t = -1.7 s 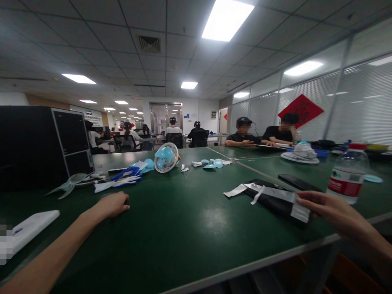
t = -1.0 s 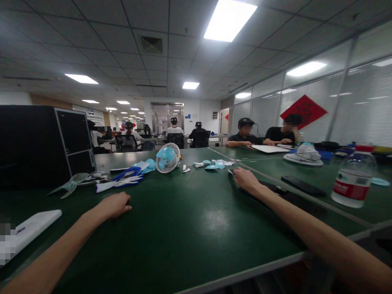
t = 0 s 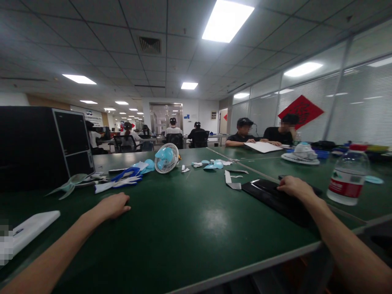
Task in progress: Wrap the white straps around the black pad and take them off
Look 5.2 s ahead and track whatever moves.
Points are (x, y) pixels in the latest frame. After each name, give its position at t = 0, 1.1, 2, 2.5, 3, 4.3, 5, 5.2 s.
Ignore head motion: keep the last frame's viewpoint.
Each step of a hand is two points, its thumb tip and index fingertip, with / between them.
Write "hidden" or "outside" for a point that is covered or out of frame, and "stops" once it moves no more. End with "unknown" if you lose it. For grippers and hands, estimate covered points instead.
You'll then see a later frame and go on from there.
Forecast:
black rectangular pad: (276, 199) (175, 214) (175, 216) (173, 216) (172, 213) (170, 209) stops
silver strip with white straps: (232, 176) (232, 176) (231, 173) (232, 173) (233, 173) (172, 184) (171, 214) (171, 214)
left hand: (128, 208)/(127, 205) (145, 202)/(143, 196) (155, 213)/(155, 198) (155, 213)/(155, 199) (152, 211)/(152, 198) (148, 181)/(148, 192) (150, 219)/(142, 225) (150, 219)/(142, 225)
right hand: (279, 186)/(282, 186) (176, 199)/(175, 196) (226, 186)/(229, 182) (229, 184)/(229, 183) (232, 183)/(231, 182) (200, 186)/(201, 188) (197, 208)/(199, 209) (196, 209)/(197, 208)

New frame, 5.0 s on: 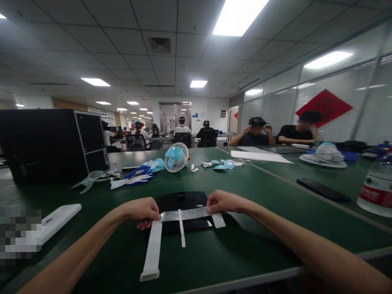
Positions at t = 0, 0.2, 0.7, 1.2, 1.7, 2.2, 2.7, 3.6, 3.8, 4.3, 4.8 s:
black rectangular pad: (182, 210) (182, 210) (182, 210) (182, 210) (182, 210) (182, 210) (182, 210) (182, 210) (182, 210) (180, 212) (202, 203)
silver strip with white straps: (183, 215) (182, 215) (182, 215) (180, 216) (181, 214) (180, 214) (181, 213) (182, 214) (182, 214) (181, 215) (199, 200)
left hand: (163, 219)/(155, 224) (162, 219)/(155, 224) (163, 218)/(176, 215) (163, 219)/(181, 217) (166, 218)/(181, 219) (168, 217)/(181, 218) (169, 216)/(181, 219) (166, 219)/(175, 218) (165, 218)/(172, 216) (145, 200)/(147, 198) (142, 202)/(143, 199)
right hand: (209, 211)/(210, 211) (208, 211)/(208, 210) (208, 214)/(208, 211) (193, 229)/(184, 222) (191, 250)/(177, 230) (191, 253)/(176, 232) (190, 250)/(176, 231) (210, 213)/(209, 216) (208, 210)/(208, 212) (184, 201)/(179, 194) (205, 186)/(204, 185)

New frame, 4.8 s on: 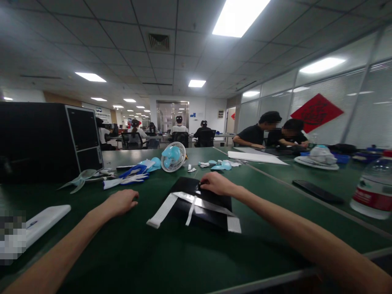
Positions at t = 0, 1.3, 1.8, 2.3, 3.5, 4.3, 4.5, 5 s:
black rectangular pad: (200, 204) (292, 204) (292, 204) (292, 204) (292, 204) (283, 187) (250, 187) (181, 212)
silver strip with white straps: (196, 201) (277, 196) (278, 196) (278, 191) (240, 179) stops
left hand: (136, 203)/(138, 199) (136, 205)/(138, 200) (137, 207)/(138, 201) (137, 207)/(139, 202) (137, 208)/(139, 202) (137, 208)/(139, 202) (137, 207)/(139, 201) (153, 202)/(153, 194)
right hand: (203, 186)/(202, 186) (307, 197)/(320, 208) (311, 213)/(315, 214) (309, 198)/(306, 193) (262, 179)/(262, 180) (289, 177)/(291, 178) (251, 174)/(251, 173) (180, 197)/(179, 194)

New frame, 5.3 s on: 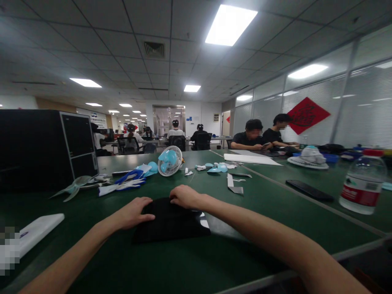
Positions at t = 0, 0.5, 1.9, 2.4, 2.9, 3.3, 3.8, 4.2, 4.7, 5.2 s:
silver strip with white straps: (235, 180) (236, 176) (179, 186) (176, 193) (173, 220) (173, 221) stops
left hand: (154, 216)/(153, 201) (155, 218)/(154, 200) (150, 180)/(156, 190) (156, 197)/(157, 198) (153, 225)/(150, 227) (151, 226)/(147, 226) (154, 226)/(172, 223) (156, 226)/(172, 225) stops
right hand: (173, 202)/(171, 198) (223, 186)/(226, 181) (204, 186)/(201, 187) (201, 194)/(201, 195) (198, 215)/(198, 214) (197, 217)/(197, 213) (194, 218)/(191, 217) (177, 238)/(169, 228) (178, 253)/(169, 238) (175, 248)/(168, 234)

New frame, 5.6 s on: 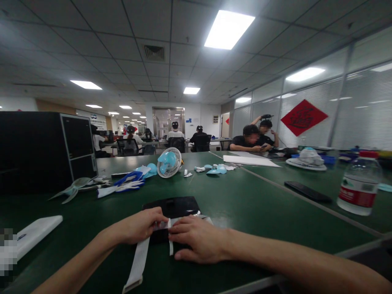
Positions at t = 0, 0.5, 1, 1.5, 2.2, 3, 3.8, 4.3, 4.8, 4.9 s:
black rectangular pad: (171, 216) (171, 216) (171, 216) (171, 216) (171, 220) (285, 206) (290, 210) stops
silver strip with white straps: (170, 223) (170, 223) (172, 223) (172, 222) (172, 223) (269, 200) (270, 203) (271, 203) (261, 177) (258, 171)
left hand: (158, 227)/(171, 228) (158, 226)/(167, 228) (149, 229)/(154, 228) (141, 209)/(140, 212) (126, 211)/(127, 207) (126, 213)/(125, 212) stops
right hand: (176, 260)/(166, 243) (185, 228)/(178, 229) (204, 221)/(202, 222) (194, 207)/(189, 203) (173, 204)/(171, 201) (281, 192)/(280, 193) (297, 201)/(308, 208) (302, 218)/(304, 215) unknown

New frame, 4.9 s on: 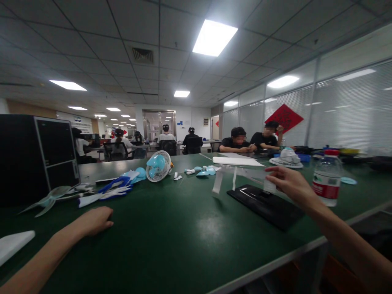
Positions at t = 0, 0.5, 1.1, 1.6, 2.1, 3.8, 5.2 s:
black rectangular pad: (266, 206) (266, 206) (261, 204) (262, 195) (196, 206) (162, 224) (161, 223)
silver strip with white straps: (240, 171) (219, 175) (221, 182) (221, 182) (221, 182) (224, 178) (151, 196)
left hand: (111, 223)/(110, 221) (111, 223)/(110, 221) (111, 224)/(110, 221) (111, 224)/(111, 221) (115, 220)/(113, 218) (142, 222)/(144, 207) (135, 198)/(136, 202)
right hand: (265, 176)/(264, 172) (223, 179)/(220, 181) (261, 191)/(260, 187) (265, 183)/(266, 183) (197, 190)/(195, 188) (220, 184)/(219, 185) (186, 192)/(189, 196)

